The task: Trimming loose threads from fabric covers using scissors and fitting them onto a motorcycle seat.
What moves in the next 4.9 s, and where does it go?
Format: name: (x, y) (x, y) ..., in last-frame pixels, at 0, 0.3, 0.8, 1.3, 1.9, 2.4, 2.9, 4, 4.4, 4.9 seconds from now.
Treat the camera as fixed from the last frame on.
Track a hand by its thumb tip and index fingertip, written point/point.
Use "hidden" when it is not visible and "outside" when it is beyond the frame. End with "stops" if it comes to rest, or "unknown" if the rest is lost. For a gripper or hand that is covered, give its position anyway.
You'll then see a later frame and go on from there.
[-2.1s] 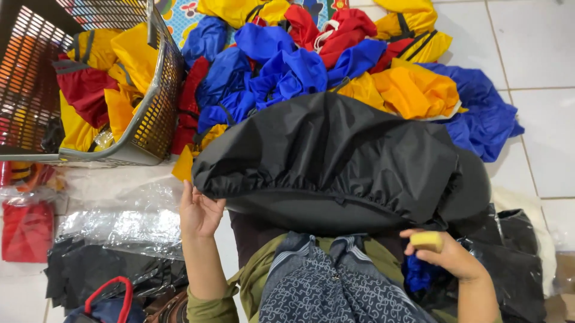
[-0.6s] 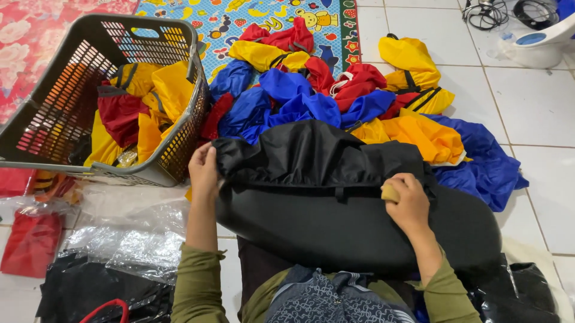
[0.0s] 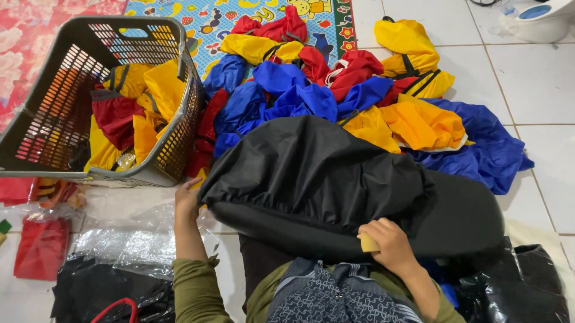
black fabric seat cover: (310, 175) (318, 193) (335, 196) (325, 197) (354, 186) (354, 201) (353, 203) (344, 206) (339, 199) (340, 193)
black motorcycle seat: (355, 215) (361, 209) (365, 207) (363, 201) (361, 193) hidden hidden hidden hidden hidden
small yellow sponge-like pad: (369, 242) (397, 255) (469, 216) (428, 200) (527, 186) (525, 222) hidden (373, 218) (379, 202) (501, 194)
left hand: (206, 185)/(201, 180) (219, 216)/(219, 210) (297, 199)/(280, 177) (362, 221)/(366, 188) (367, 230)/(373, 201) (373, 235)/(379, 209) (377, 254)/(380, 247) (341, 236)/(331, 195) (327, 226)/(318, 204) (317, 222)/(314, 216)
right hand: (369, 244)/(361, 234) (403, 264)/(390, 246) (453, 211)/(460, 210) (426, 205)/(426, 195) (508, 177)/(518, 173) (519, 210)/(512, 207) (504, 221)/(493, 215) (378, 225)/(376, 209) (382, 204)/(398, 193) (494, 191)/(515, 187)

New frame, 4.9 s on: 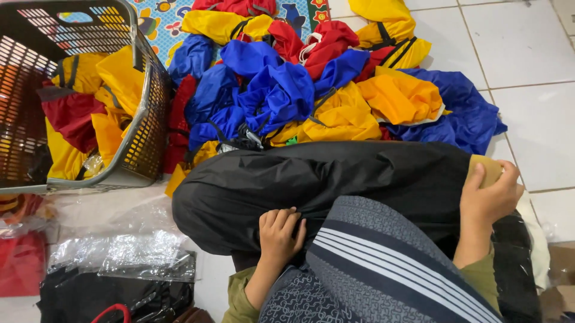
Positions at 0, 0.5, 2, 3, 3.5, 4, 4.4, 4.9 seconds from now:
black fabric seat cover: (323, 187) (329, 186) (343, 188) (339, 192) (338, 184) (337, 198) (338, 192) (333, 191)
small yellow sponge-like pad: (484, 170) (419, 184) (419, 160) (391, 173) (499, 168) (424, 167) (367, 167) (391, 165)
left hand: (302, 220)/(298, 214) (307, 222)/(305, 214) (315, 192)/(310, 168) (313, 185)/(313, 167) (315, 184)/(318, 170) (357, 210)/(364, 193) (352, 214)/(366, 208) (353, 210)/(368, 204)
right hand: (478, 168)/(498, 163) (421, 187)/(430, 177) (413, 166)/(423, 157) (391, 176)/(406, 169) (493, 175)/(503, 170) (456, 153)/(460, 144) (371, 171)/(367, 172) (366, 181)/(362, 175)

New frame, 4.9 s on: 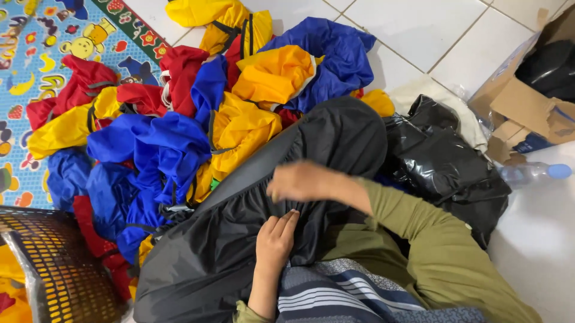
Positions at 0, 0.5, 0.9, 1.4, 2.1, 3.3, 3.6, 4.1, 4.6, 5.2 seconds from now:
black fabric seat cover: (261, 220) (259, 217) (254, 217) (260, 218) (262, 216) (252, 206) (256, 212) (278, 194) (283, 198) (267, 201)
small yellow sponge-like pad: (291, 162) (309, 145) (325, 130) (381, 108) (333, 184) (272, 193) (266, 152) (230, 213) (188, 285) (165, 296)
left hand: (291, 221)/(296, 208) (290, 216)/(293, 208) (284, 217)/(288, 207) (276, 211)/(281, 201) (278, 203)/(278, 200) (220, 275)/(192, 266) (210, 276)/(177, 270) (177, 289)/(144, 294) (183, 289)/(145, 300) (182, 292)/(136, 317)
right hand: (282, 189)/(275, 187) (290, 189)/(286, 187) (321, 139)/(321, 131) (374, 117)/(381, 104) (331, 190)/(335, 177) (276, 195)/(273, 179) (269, 158)/(270, 155) (232, 272)/(227, 270) (187, 281)/(186, 270) (148, 305)/(149, 298)

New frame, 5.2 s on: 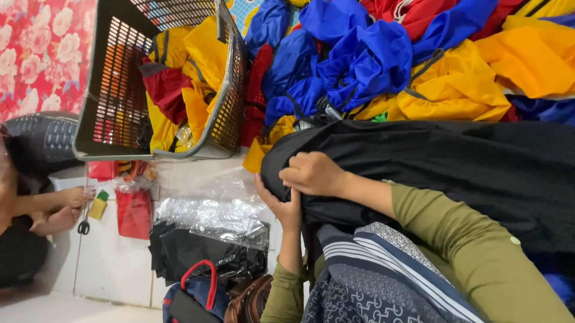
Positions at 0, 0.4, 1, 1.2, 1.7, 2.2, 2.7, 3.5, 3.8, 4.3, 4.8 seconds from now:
black fabric seat cover: (427, 175) (426, 176) (431, 187) (433, 187) (446, 185) (440, 189) (412, 190) (390, 173) (391, 187) (407, 178) (415, 184)
small yellow sponge-like pad: (304, 181) (291, 176) (440, 148) (446, 152) (463, 162) (380, 208) outside (467, 204) (536, 180) (417, 219) (506, 164)
left hand: (297, 185)/(260, 175) (299, 186)/(258, 178) (296, 192)/(255, 186) (295, 193)/(256, 187) (294, 191)/(258, 185) (291, 195)/(258, 187) (265, 201)/(249, 191) (242, 166)/(259, 165) (246, 162)/(260, 164) (249, 163)/(248, 162) (253, 160)/(249, 158)
right hand: (284, 176)/(286, 172) (294, 171)/(291, 162) (434, 155)/(441, 143) (427, 180)/(435, 168) (466, 167)/(470, 162) (399, 210)/(395, 194) outside (478, 207)/(484, 192) (533, 183)/(543, 183) (421, 217)/(423, 207) (505, 166)/(516, 159)

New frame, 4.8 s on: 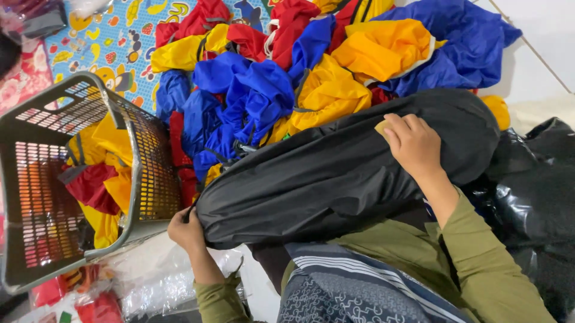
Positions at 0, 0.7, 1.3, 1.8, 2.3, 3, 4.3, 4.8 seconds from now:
black fabric seat cover: (346, 170) (346, 172) (341, 190) (382, 176) (339, 201) (324, 175) (308, 191) (320, 189)
small yellow sponge-like pad: (383, 127) (395, 136) (481, 131) (560, 99) (510, 78) (486, 145) (558, 73) (543, 99)
left hand: (194, 209)/(190, 209) (194, 201)/(192, 203) (247, 253)/(224, 238) (271, 252)/(270, 242) (206, 223)/(194, 212) (218, 249)/(215, 237) (144, 250)/(123, 226) (166, 261)/(146, 225)
right hand: (382, 129)/(388, 120) (387, 142)/(394, 123) (472, 135)/(478, 125) (560, 105)/(556, 96) (510, 82)/(517, 65) (479, 165)/(467, 156) (550, 99)/(534, 81) (534, 128)/(524, 102)

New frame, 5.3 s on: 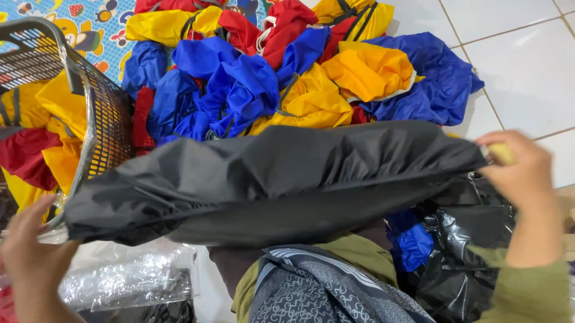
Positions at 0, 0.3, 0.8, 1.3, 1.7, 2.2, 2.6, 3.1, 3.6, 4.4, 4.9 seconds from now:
black fabric seat cover: (279, 175) (284, 193) (279, 202) (281, 204) (285, 199) (297, 161) (307, 148) (291, 187) (301, 222) (298, 210) (275, 202)
black motorcycle seat: (310, 211) (310, 211) (310, 211) (310, 211) (310, 211) (310, 211) (310, 211) (310, 211) (359, 181) (326, 163) (288, 153)
small yellow sponge-like pad: (500, 153) (481, 184) (411, 173) (405, 161) (395, 151) (382, 145) (378, 141) (388, 156) (419, 209) (397, 180) (351, 163)
bunch of blue, red and yellow covers: (274, 76) (274, 76) (274, 76) (274, 76) (274, 76) (277, 70) (276, 84) (266, 81) (284, 92) (278, 78) (281, 71)
left hand: (85, 232)/(53, 198) (151, 269)/(106, 229) (329, 202)/(327, 171) (329, 206)/(328, 174) (306, 116)/(300, 97) (301, 93)/(290, 39) (281, 82)/(283, 78) (275, 93)/(276, 81) (293, 110)/(300, 93) (291, 91)/(289, 77) (296, 115)/(294, 96)
right hand: (484, 171)/(482, 145) (440, 205)/(467, 171) (405, 176)/(404, 153) (399, 166)/(402, 161) (388, 157)/(393, 147) (379, 147)/(379, 140) (375, 144)/(378, 136) (383, 158)/(389, 154) (413, 202)/(423, 201) (389, 180)/(399, 174) (346, 165)/(352, 157)

